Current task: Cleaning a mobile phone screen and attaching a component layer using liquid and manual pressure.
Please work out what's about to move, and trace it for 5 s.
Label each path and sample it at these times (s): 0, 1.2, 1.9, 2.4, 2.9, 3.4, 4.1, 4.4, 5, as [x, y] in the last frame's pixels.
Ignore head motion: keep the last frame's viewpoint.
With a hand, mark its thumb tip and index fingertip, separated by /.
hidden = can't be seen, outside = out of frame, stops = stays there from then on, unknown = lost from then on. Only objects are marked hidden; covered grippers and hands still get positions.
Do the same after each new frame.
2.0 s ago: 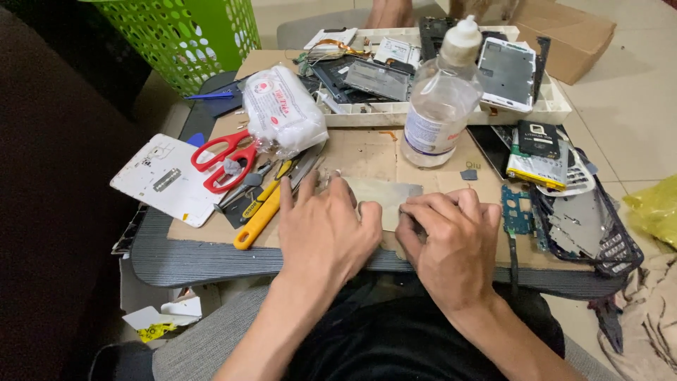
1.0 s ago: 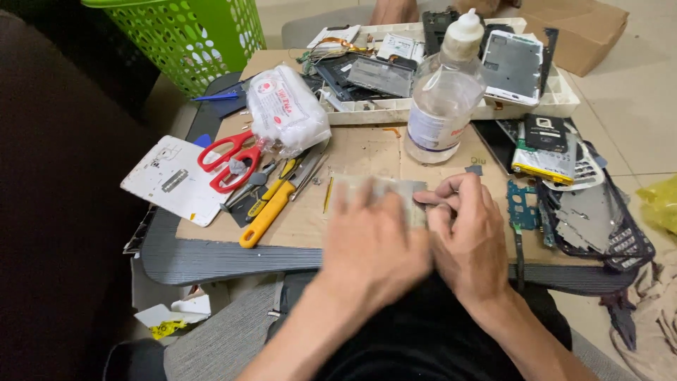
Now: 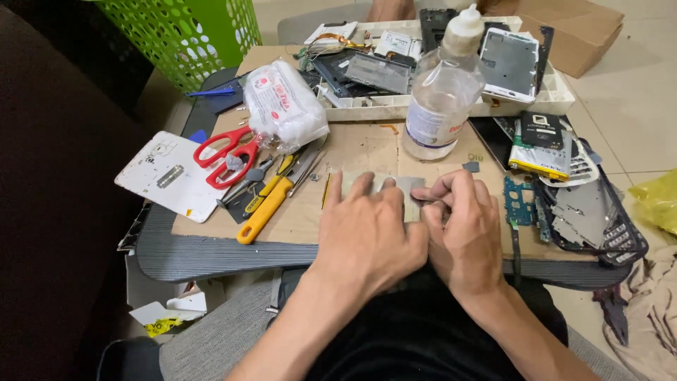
small white cotton wad: [388, 184] hidden [401, 178] [416, 214] [376, 210] [339, 206] [344, 162] [361, 188] hidden
left hand: [414, 220]/[388, 202] [373, 211]/[349, 181] [417, 220]/[401, 193] [417, 273]/[412, 222] [385, 245]/[362, 202] [375, 255]/[354, 240] [361, 190]/[350, 196] [378, 234]/[369, 231] [396, 191]/[370, 156]
right hand: [433, 206]/[435, 193] [431, 210]/[433, 194] [443, 210]/[441, 189] [444, 205]/[443, 188] [439, 205]/[437, 189] [436, 204]/[430, 188] [400, 227]/[406, 176] [395, 231]/[403, 180] [395, 217]/[415, 186]

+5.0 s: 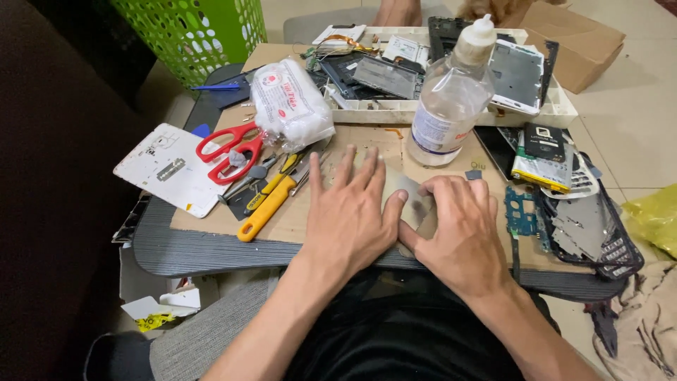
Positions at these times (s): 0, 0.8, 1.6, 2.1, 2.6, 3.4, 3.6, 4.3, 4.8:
rectangular phone screen panel: [391, 194] [386, 187] [386, 187] [381, 183] [389, 192] [383, 184] [387, 188] [387, 188] [380, 182]
left hand: [402, 195]/[376, 159] [398, 224]/[357, 176] [386, 215]/[336, 171] [411, 220]/[388, 172] [395, 193]/[365, 155] [431, 250]/[397, 196] [379, 207]/[344, 168] [373, 203]/[341, 169] [446, 238]/[423, 183]
right hand: [398, 221]/[420, 191] [392, 221]/[423, 197] [393, 220]/[424, 197] [397, 220]/[422, 193] [395, 226]/[423, 197] [402, 231]/[429, 193] [404, 231]/[430, 196] [403, 230]/[429, 198] [425, 228]/[425, 196]

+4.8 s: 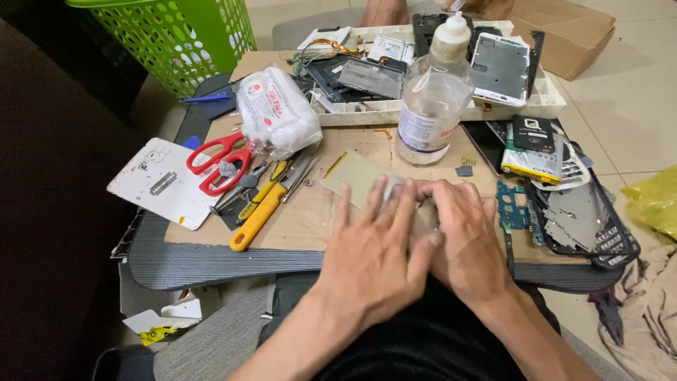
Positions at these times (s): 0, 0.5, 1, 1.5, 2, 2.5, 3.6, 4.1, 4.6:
rectangular phone screen panel: [367, 184] [378, 193] [368, 185] [375, 190] [368, 185] [371, 185] [369, 192] [373, 191] [367, 184]
left hand: [433, 237]/[410, 183] [381, 186]/[353, 151] [419, 225]/[392, 172] [383, 194]/[357, 152] [419, 231]/[415, 183] [416, 225]/[407, 176] [409, 260]/[389, 196] [386, 222]/[351, 168] [431, 251]/[407, 186]
right hand: [415, 228]/[413, 196] [397, 233]/[417, 195] [408, 231]/[417, 200] [395, 232]/[418, 196] [397, 228]/[426, 202] [406, 220]/[430, 209] [418, 223]/[429, 208] [447, 218]/[434, 205] [432, 214]/[430, 208]

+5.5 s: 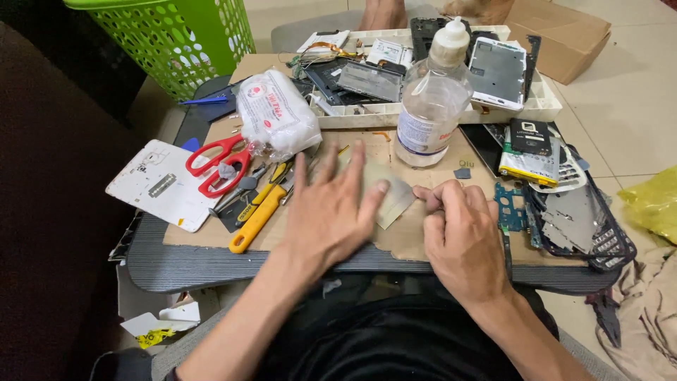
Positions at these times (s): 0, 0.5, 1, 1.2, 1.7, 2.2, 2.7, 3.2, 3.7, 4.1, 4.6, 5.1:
left hand: [381, 182]/[354, 141] [432, 234]/[413, 179] [375, 178]/[354, 144] [433, 243]/[418, 188] [385, 199]/[363, 161] [404, 204]/[376, 167] [415, 236]/[397, 189] [373, 195]/[343, 156] [415, 265]/[391, 199] [384, 224]/[342, 173] [396, 233]/[359, 179] [416, 255]/[375, 197]
right hand: [437, 213]/[429, 205] [425, 217]/[429, 203] [436, 211]/[430, 208] [433, 212]/[430, 203] [435, 217]/[433, 204] [429, 217]/[429, 207] [429, 219]/[429, 203] [429, 216]/[429, 206] [426, 217]/[429, 204] [424, 216]/[429, 205] [421, 214]/[429, 207] [420, 212]/[426, 204]

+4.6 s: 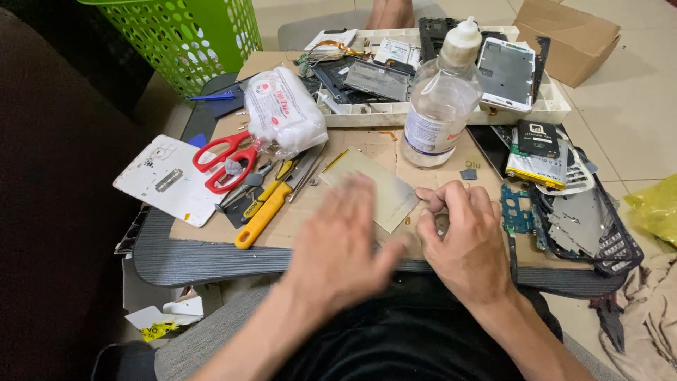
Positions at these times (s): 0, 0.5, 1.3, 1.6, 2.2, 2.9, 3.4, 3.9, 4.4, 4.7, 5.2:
left hand: [401, 234]/[365, 180] [421, 257]/[380, 198] [387, 194]/[359, 161] [396, 209]/[370, 170] [415, 219]/[388, 178] [426, 229]/[397, 184] [400, 200]/[366, 160] [425, 237]/[394, 187] [388, 192]/[356, 160] [380, 233]/[381, 203] [356, 219]/[362, 200]
right hand: [426, 216]/[434, 208] [425, 213]/[432, 206] [425, 214]/[434, 210] [424, 213]/[436, 209] [421, 214]/[431, 209] [423, 212]/[431, 203] [422, 214]/[427, 202] [422, 215]/[429, 205] [421, 214]/[430, 213] [404, 222]/[420, 199] [382, 235]/[404, 179]

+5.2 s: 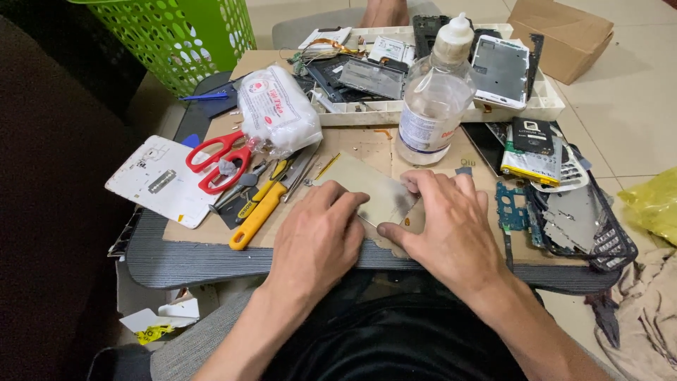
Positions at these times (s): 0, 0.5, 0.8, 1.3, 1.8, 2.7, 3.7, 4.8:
rectangular phone screen panel: [366, 190] [376, 192] [380, 174] [366, 180] [376, 178] [378, 178] [547, 169] [550, 176]
left hand: [355, 219]/[361, 199] [330, 207]/[342, 200] [344, 186]/[348, 188] [344, 188]/[358, 177] [351, 182]/[355, 178] [349, 182]/[355, 178] [351, 182]/[366, 184] [356, 187]/[369, 189]
right hand: [381, 235]/[403, 178] [392, 213]/[411, 196] [405, 191]/[412, 191] [414, 184]/[412, 189] [382, 199]/[395, 191] [422, 200]/[409, 209] [552, 198]/[545, 202] [555, 199]/[541, 204]

